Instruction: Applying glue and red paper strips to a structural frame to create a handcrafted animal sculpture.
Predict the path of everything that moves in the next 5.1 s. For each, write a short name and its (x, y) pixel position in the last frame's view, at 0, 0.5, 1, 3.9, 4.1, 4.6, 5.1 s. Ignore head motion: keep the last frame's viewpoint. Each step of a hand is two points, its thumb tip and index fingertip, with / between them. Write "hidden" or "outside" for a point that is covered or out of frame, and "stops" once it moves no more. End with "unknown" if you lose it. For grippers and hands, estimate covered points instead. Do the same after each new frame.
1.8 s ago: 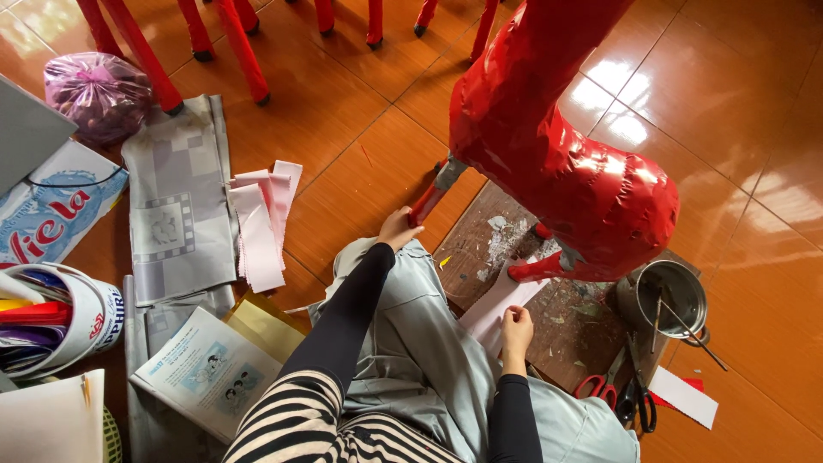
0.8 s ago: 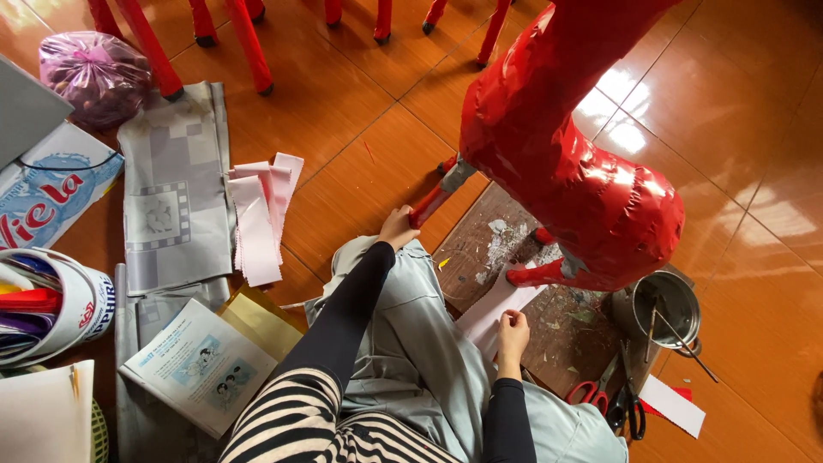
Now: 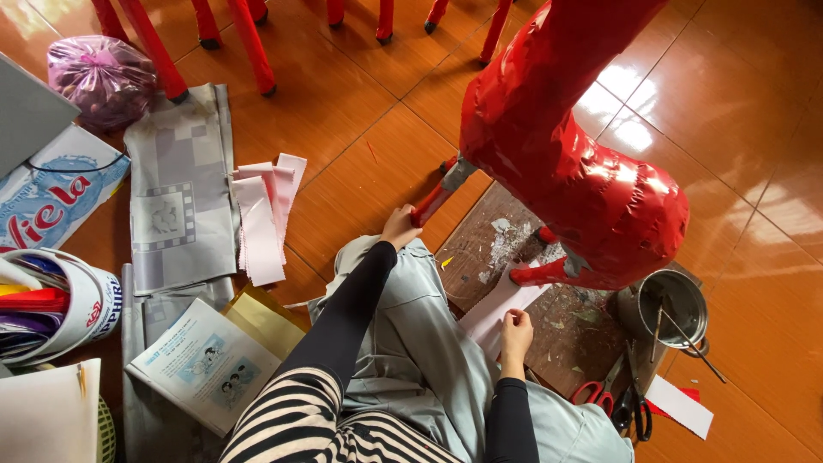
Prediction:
red paper-covered horse sculpture: (562, 167) (560, 168) (556, 162) (345, 21) (362, 34) stops
left hand: (421, 228)/(415, 211) (419, 228)/(415, 211) (423, 221)/(412, 212) outside (359, 63)/(330, 47) (449, 252)/(450, 245) (443, 298)/(442, 294)
right hand: (509, 310)/(511, 309) (506, 311)/(507, 309) (505, 304)/(506, 302) (493, 300)/(506, 288) (492, 299)/(506, 288) (488, 300)/(503, 291) (490, 299)/(499, 298)

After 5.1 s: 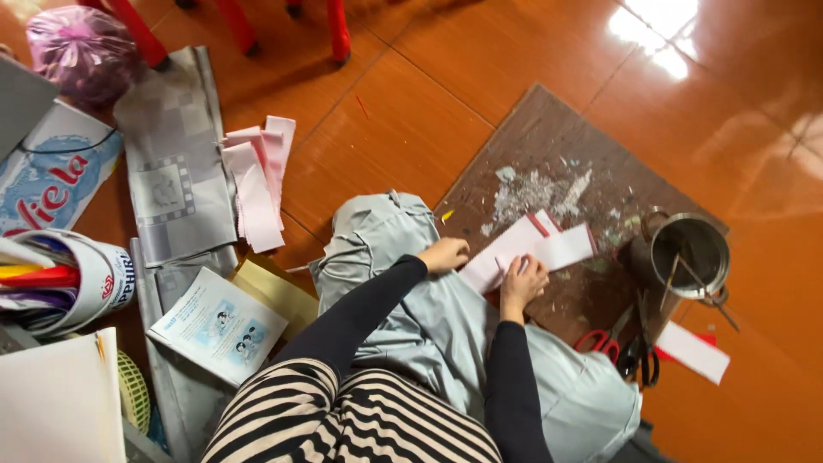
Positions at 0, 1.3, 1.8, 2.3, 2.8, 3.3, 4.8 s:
left hand: (468, 260)/(467, 256) (471, 229)/(468, 217) (456, 181)/(445, 151) (467, 184)/(442, 150) (464, 185)/(440, 151) (466, 185)/(443, 152) (589, 316)/(587, 314)
right hand: (517, 257)/(528, 255) (426, 318)/(430, 316) (512, 281)/(513, 276) (622, 135)/(619, 124) (625, 108)/(627, 80) (593, 214)/(595, 199) (649, 387)/(667, 382)

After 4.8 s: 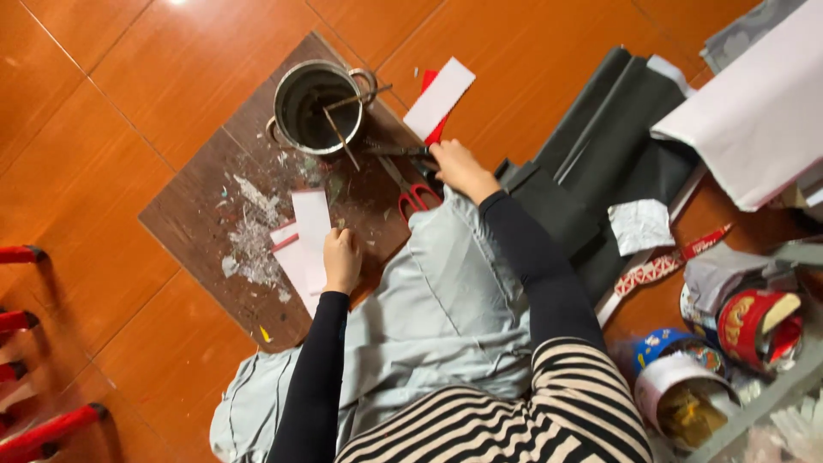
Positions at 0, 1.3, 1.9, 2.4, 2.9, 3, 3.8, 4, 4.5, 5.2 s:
bamboo horse frame with grey paper: hidden hidden outside (511, 70) (509, 67) (509, 67) outside outside (209, 216) (111, 323)
black-handled scissors: (418, 156) outside (513, 21) (493, 185) (402, 147) (402, 165) stops
left hand: (355, 236)/(353, 237) (346, 212)/(340, 206) (346, 216)/(338, 216) (420, 333)/(409, 311) (375, 365)/(368, 351) (374, 364)/(367, 351) (381, 357)/(376, 343) (381, 351)/(371, 337) (138, 381)/(71, 399) (77, 418)/(76, 402)
right hand: (438, 173)/(433, 153) outside (532, 62)/(538, 24) (517, 198)/(519, 170) (421, 140)/(421, 130) (429, 129)/(430, 123) (494, 98)/(489, 88) (513, 109)/(501, 96) (426, 210)/(398, 209) (323, 298)/(309, 286)

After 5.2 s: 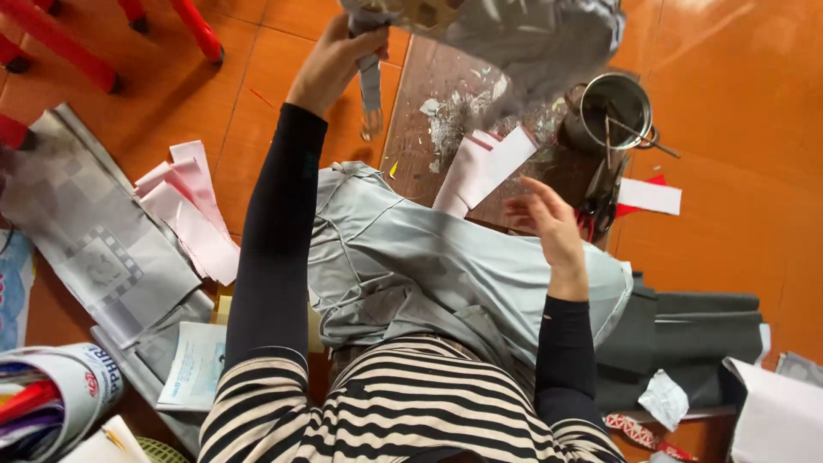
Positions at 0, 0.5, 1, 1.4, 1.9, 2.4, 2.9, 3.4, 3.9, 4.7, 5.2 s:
bamboo horse frame with grey paper: (508, 32) (489, 79) (496, 81) (493, 83) (477, 93) (484, 112) (490, 108) (482, 110) (495, 111) stops
left hand: (382, 35)/(384, 28) (381, 63)/(384, 62) (375, 60)/(374, 64) (379, 70)/(389, 50) (326, 58)/(342, 52) (326, 61)/(337, 55) (344, 81)/(347, 61) (357, 93)/(360, 82) (391, 143)/(386, 135) (388, 139)/(383, 131) (390, 164)/(368, 124)
right hand: (533, 197)/(524, 181) (471, 174)/(489, 146) (509, 149)/(518, 140) (488, 172)/(494, 165) (487, 178)/(491, 171) (493, 185)/(496, 176) (492, 183)/(496, 181) (497, 195)/(508, 174) (497, 178)/(500, 172) (483, 181)/(494, 163) (495, 195)/(512, 178)

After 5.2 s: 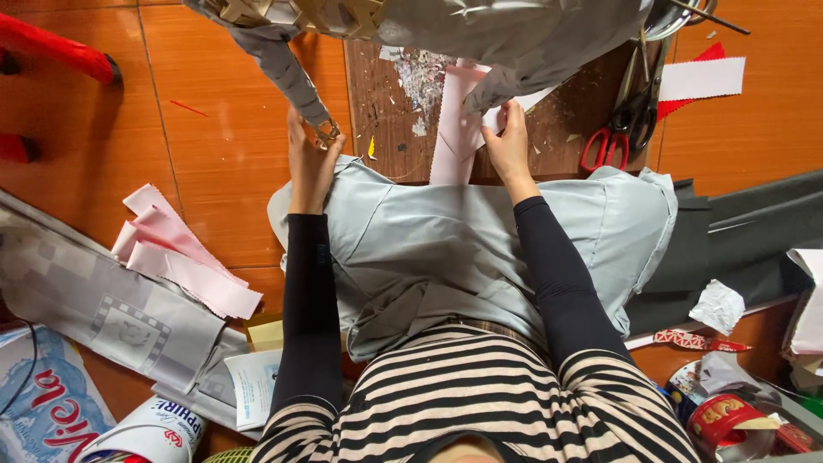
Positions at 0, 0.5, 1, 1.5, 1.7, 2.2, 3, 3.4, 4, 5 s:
bamboo horse frame with grey paper: (463, 28) (440, 27) (442, 38) (459, 22) (452, 12) outside outside outside outside outside
left hand: (343, 135)/(297, 97) (339, 135)/(330, 119) (337, 133)/(330, 120) (347, 129)/(327, 101) (343, 128)/(319, 97) (338, 119)/(330, 108) (325, 129)/(314, 115) (258, 159)/(224, 137) (390, 284)/(384, 286) (245, 224)/(239, 217)
right hand: (483, 123)/(499, 97) (477, 101)/(486, 87) (478, 105)/(485, 94) (504, 89)/(508, 74) (512, 63)/(521, 53) (500, 6)/outside (475, 86)/(482, 66) (420, 82)/(419, 85) (365, 219)/(354, 216) (355, 327)/(330, 324)

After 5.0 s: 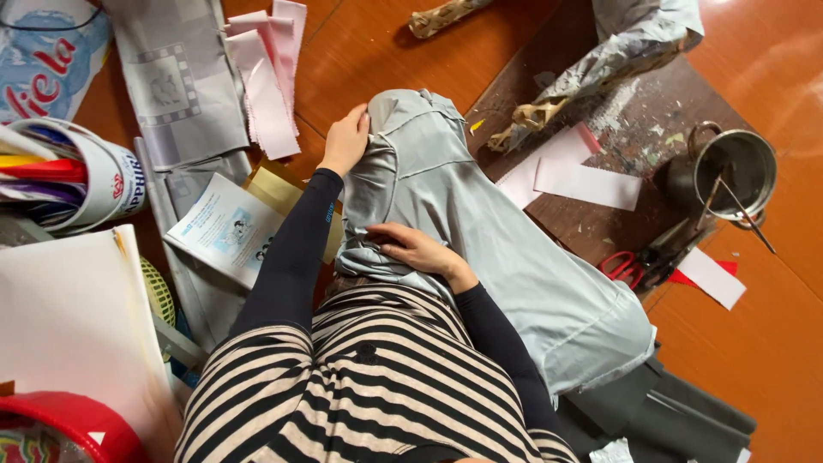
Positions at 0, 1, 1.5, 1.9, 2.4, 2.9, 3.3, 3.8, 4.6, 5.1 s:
long pink paper strip: hidden (262, 45) (298, 45) (314, 80) (311, 29) (447, 175) (445, 207) (543, 379) (510, 423) (510, 423)
small black paper sheet: (615, 392) (615, 392) (615, 392) (615, 392) (615, 392) (615, 392) (615, 392) (615, 392) (615, 392) outside
left hand: (367, 114)/(366, 107) (316, 35)/(272, 8) (322, 43)/(299, 29) (316, 47)/(306, 47) outside (444, 99)/(439, 95) (417, 95)/(442, 83) (523, 276)/(517, 287) (540, 345)/(532, 358) (545, 315)/(544, 317)
right hand: (382, 249)/(365, 229) (405, 233)/(391, 235) (404, 234)/(392, 235) (405, 240)/(392, 239) (399, 248)/(387, 242) (483, 222)/(498, 185) (483, 299)/(474, 285) outside outside outside

